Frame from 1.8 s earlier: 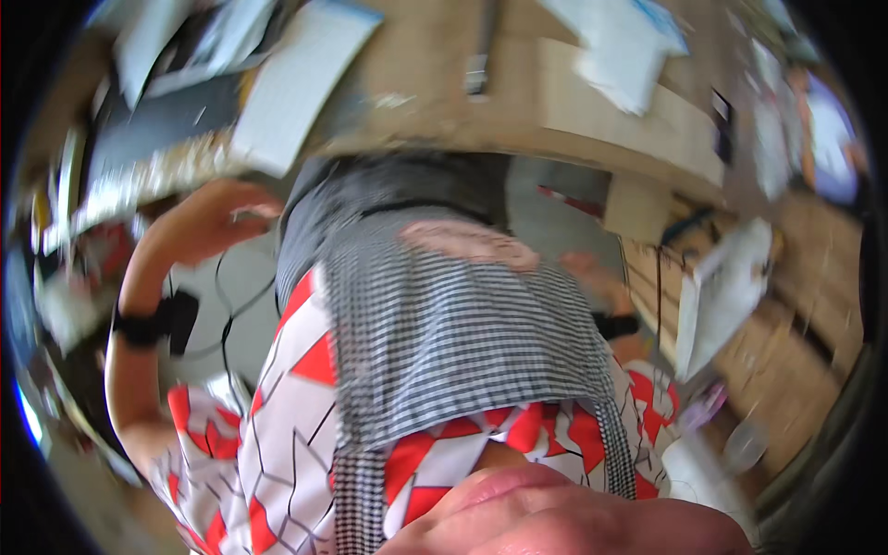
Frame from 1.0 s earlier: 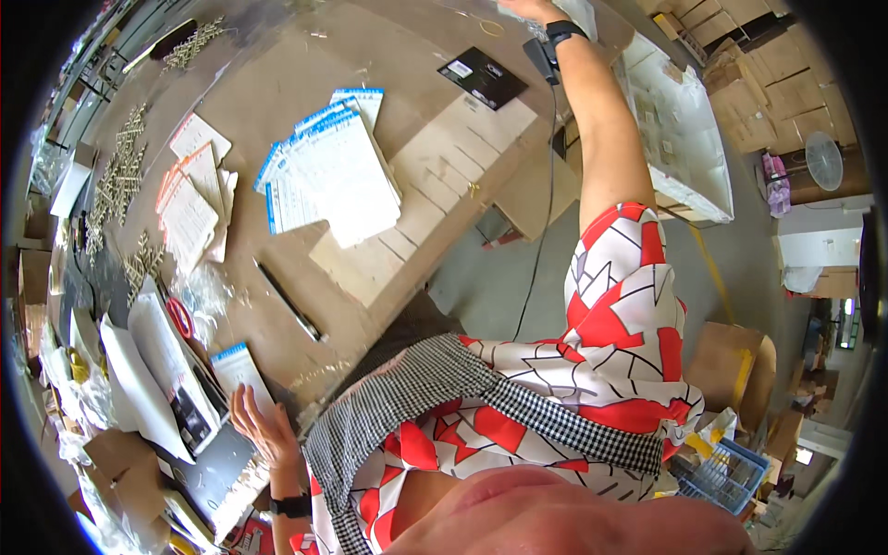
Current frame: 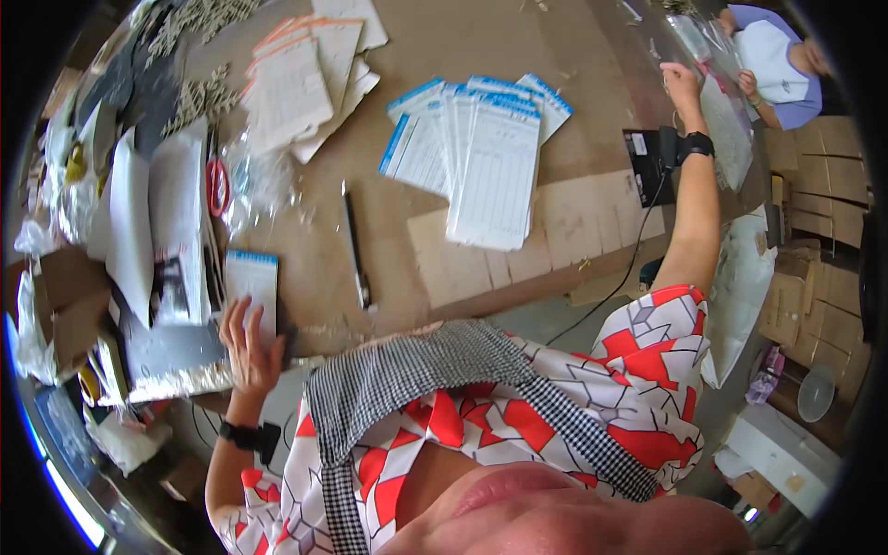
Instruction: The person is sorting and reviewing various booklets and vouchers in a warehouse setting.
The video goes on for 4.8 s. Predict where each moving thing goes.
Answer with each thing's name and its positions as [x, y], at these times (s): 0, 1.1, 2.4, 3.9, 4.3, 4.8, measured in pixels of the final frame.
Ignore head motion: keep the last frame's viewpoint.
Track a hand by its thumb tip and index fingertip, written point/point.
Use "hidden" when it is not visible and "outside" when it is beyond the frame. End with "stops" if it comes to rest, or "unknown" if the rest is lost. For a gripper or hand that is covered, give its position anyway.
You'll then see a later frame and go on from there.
stack of orange-topped time cards: [302, 80] hidden [271, 79] [266, 87] [262, 99] [203, 275]
left hand: [279, 340]/[259, 308] outside [218, 93]/[227, 103] [221, 89]/[234, 93] [225, 111]/[238, 108] [123, 349]/[87, 267]
right hand: [662, 68]/[659, 65] [516, 183]/[517, 173] [285, 68]/[312, 54] [251, 53]/[281, 53] [226, 101]/[238, 87] [203, 301]/[167, 270]

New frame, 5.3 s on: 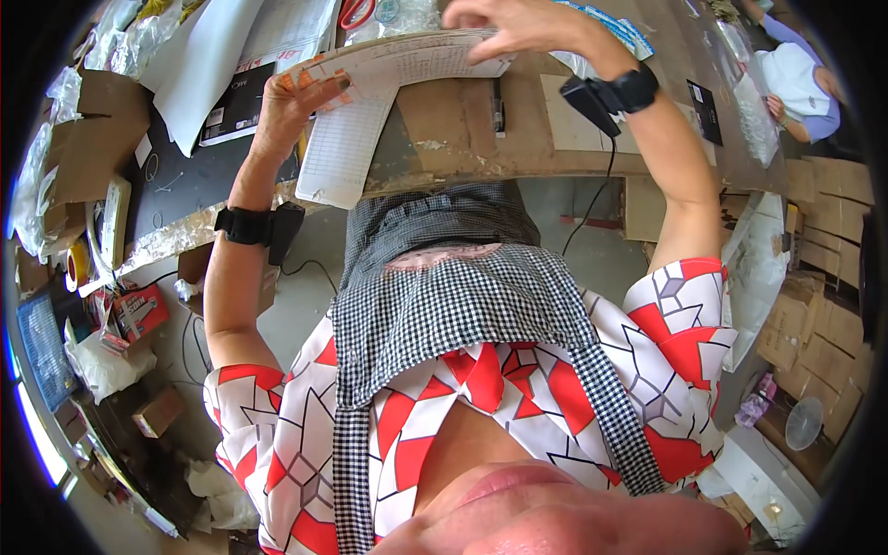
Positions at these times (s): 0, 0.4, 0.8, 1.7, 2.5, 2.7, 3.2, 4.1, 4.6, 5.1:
stack of orange-topped time cards: [395, 58] [431, 41] [407, 44] [425, 52] [427, 48] [474, 79] [454, 49] [448, 41] [425, 51] [416, 61]
white rubber band: hidden [660, 74] [660, 74] [660, 74] [660, 74] [660, 63] [600, 39] [563, 25] [553, 41] [517, 50]
left hand: [342, 84]/[344, 75] [398, 55]/[397, 39] [395, 57]/[401, 41] outside/[493, 9] [493, 72]/[490, 34] [497, 136]/[481, 32] [476, 28]/[530, 31] [492, 27]/[526, 26] [429, 19]/[486, 20] [392, 13]/[490, 28]
right hand: [480, 50]/[457, 20] [487, 37]/[487, 13] [466, 50]/[463, 18] [489, 47]/[458, 62] [661, 56]/[664, 55] [666, 59]/[670, 62] [601, 29]/[581, 17] [575, 29]/[553, 14] [562, 44]/[542, 25] [541, 47]/[515, 30]

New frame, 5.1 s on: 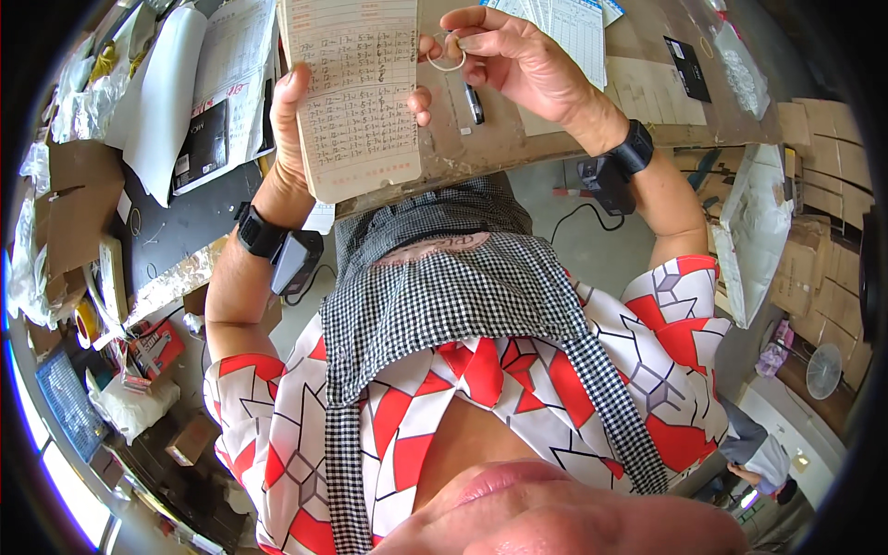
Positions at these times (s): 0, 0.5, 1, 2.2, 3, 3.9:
stack of orange-topped time cards: [355, 83] [353, 99] [401, 148] [427, 84] [422, 48] [422, 48]
thick stack of blue-topped time cards: [566, 31] [566, 31] [566, 31] [566, 31] [566, 31] [572, 0]
white rubber band: [445, 53] [493, 49] [496, 52] hidden hidden hidden
left hand: [291, 63]/[415, 35] [262, 122]/[430, 95] [381, 133]/[421, 153] [402, 51]/[443, 60] outside outside
right hand: [473, 41]/[444, 30] outside [502, 24]/outside [483, 94]/[466, 49] [703, 28]/[709, 28] outside

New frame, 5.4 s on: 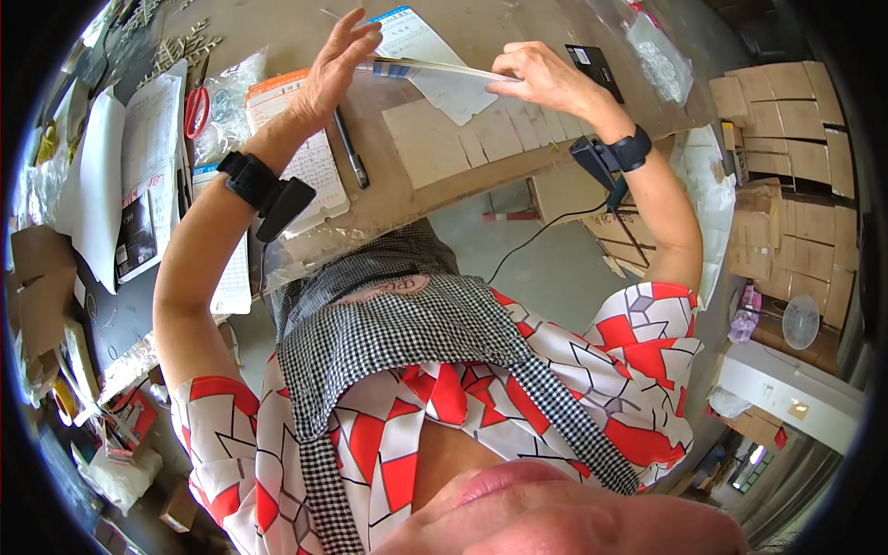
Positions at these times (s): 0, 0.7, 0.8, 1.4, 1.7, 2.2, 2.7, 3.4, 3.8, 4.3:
thick stack of blue-topped time cards: [441, 72] [479, 133] [479, 134] [468, 140] [468, 139] [471, 142] [476, 110] [479, 115] [432, 81] [365, 139]
left hand: [375, 53]/[364, 13] [429, 118]/[441, 106] [431, 119]/[444, 108] [414, 128]/[426, 113] [418, 127]/[428, 113] [422, 129]/[433, 113] [419, 97]/[436, 65] [439, 105]/[448, 86] [429, 95]/[427, 85] [345, 136]/[371, 115]
right hand: [494, 88]/[511, 77] [453, 71]/[479, 64] [452, 76]/[479, 64] [442, 81]/[455, 67] [448, 104]/[474, 82] [434, 86]/[441, 83] [529, 105]/[522, 101] [551, 86]/[525, 94] [609, 83]/[589, 84] [467, 73]/[428, 97]

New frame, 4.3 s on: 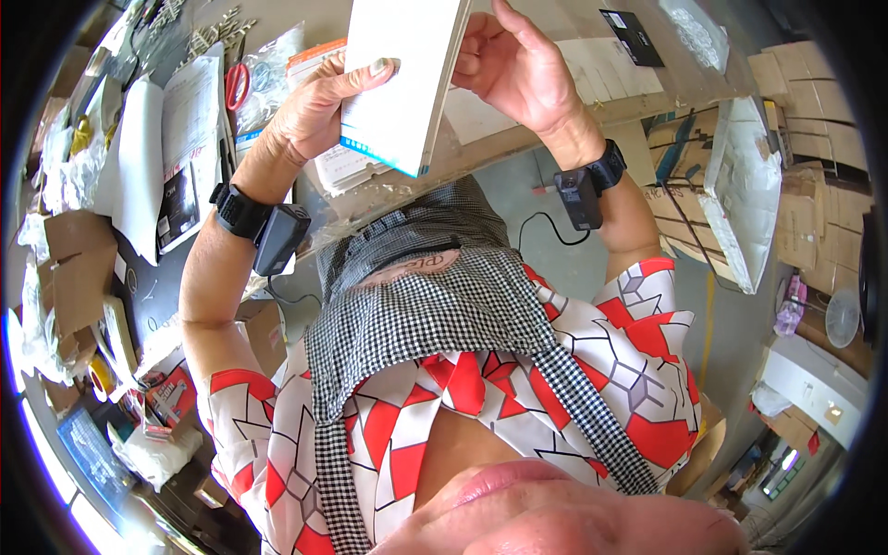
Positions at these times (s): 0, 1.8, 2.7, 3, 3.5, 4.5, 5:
thick stack of blue-topped time cards: [402, 76] [535, 65] [540, 52] stops
thin stack of blue-topped time cards: [265, 166] [265, 166] [274, 194] [238, 179] [230, 211] [271, 205] [253, 198]
yellow rubber band: hidden [475, 71] [470, 66] [430, 51] [289, 111] hidden hidden
left hand: [380, 69]/[407, 54] [257, 229]/[227, 214] [254, 229]/[248, 202] [242, 208]/[243, 201] [258, 223]/[249, 197] [259, 193]/[269, 180] [205, 178]/[237, 165]
right hand: [506, 3]/[466, 27] [549, 51]/[540, 57] [476, 55]/[484, 50] [444, 42]/[435, 45] [291, 109]/[283, 112] [350, 195]/[303, 168] [299, 220]/[289, 170]

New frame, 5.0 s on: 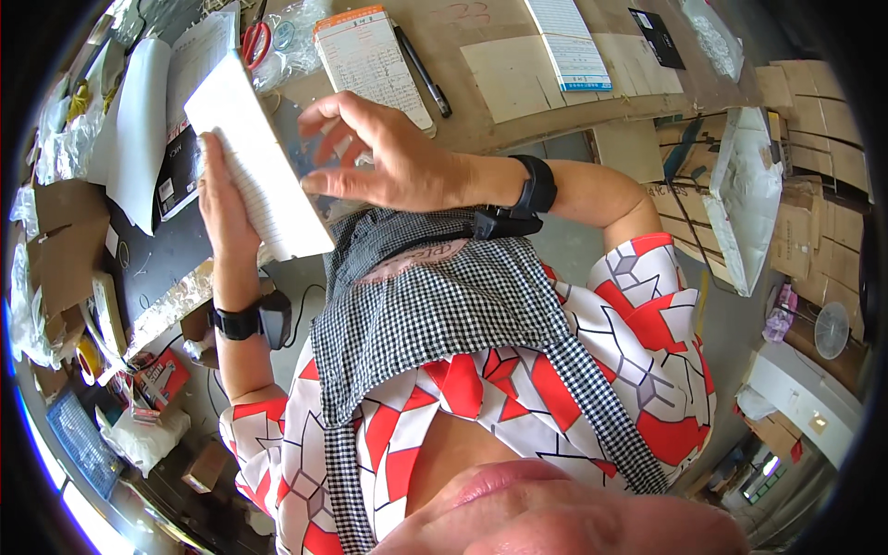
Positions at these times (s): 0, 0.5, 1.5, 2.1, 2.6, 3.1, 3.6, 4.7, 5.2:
stack of orange-topped time cards: [372, 69] [372, 69] outside [179, 529] [358, 523] [335, 527] [320, 544] [320, 539] [481, 474]
thick stack of blue-topped time cards: [569, 39] [569, 39] outside [491, 215] [371, 358] [312, 443] [289, 484] [258, 459] [229, 399]
thin stack of blue-topped time cards: [259, 164] [303, 143] [260, 17] [214, 515] [375, 519] [358, 516] [345, 539] [253, 484] [226, 410]
yellow rubber band: hidden hidden hidden hidden [371, 515] [357, 526] [343, 536] [261, 475] hidden
yellow rubber band: [566, 35] [566, 35] hidden hidden [361, 351] [313, 429] [285, 467] hidden hidden
left hand: [206, 140]/[242, 128] [272, 143]/[289, 138] outside [205, 509]/[207, 499] [369, 523]/[367, 515] [350, 521]/[345, 514] [338, 543]/[333, 536] [338, 533]/[342, 530] [488, 495]/[483, 486]
right hand: [313, 186]/[305, 130] [445, 75]/[431, 69] outside [528, 258]/[499, 216] [372, 373]/[363, 366] [312, 460]/[310, 452] [287, 498]/[287, 492] [252, 486]/[255, 473] [238, 413]/[230, 400]

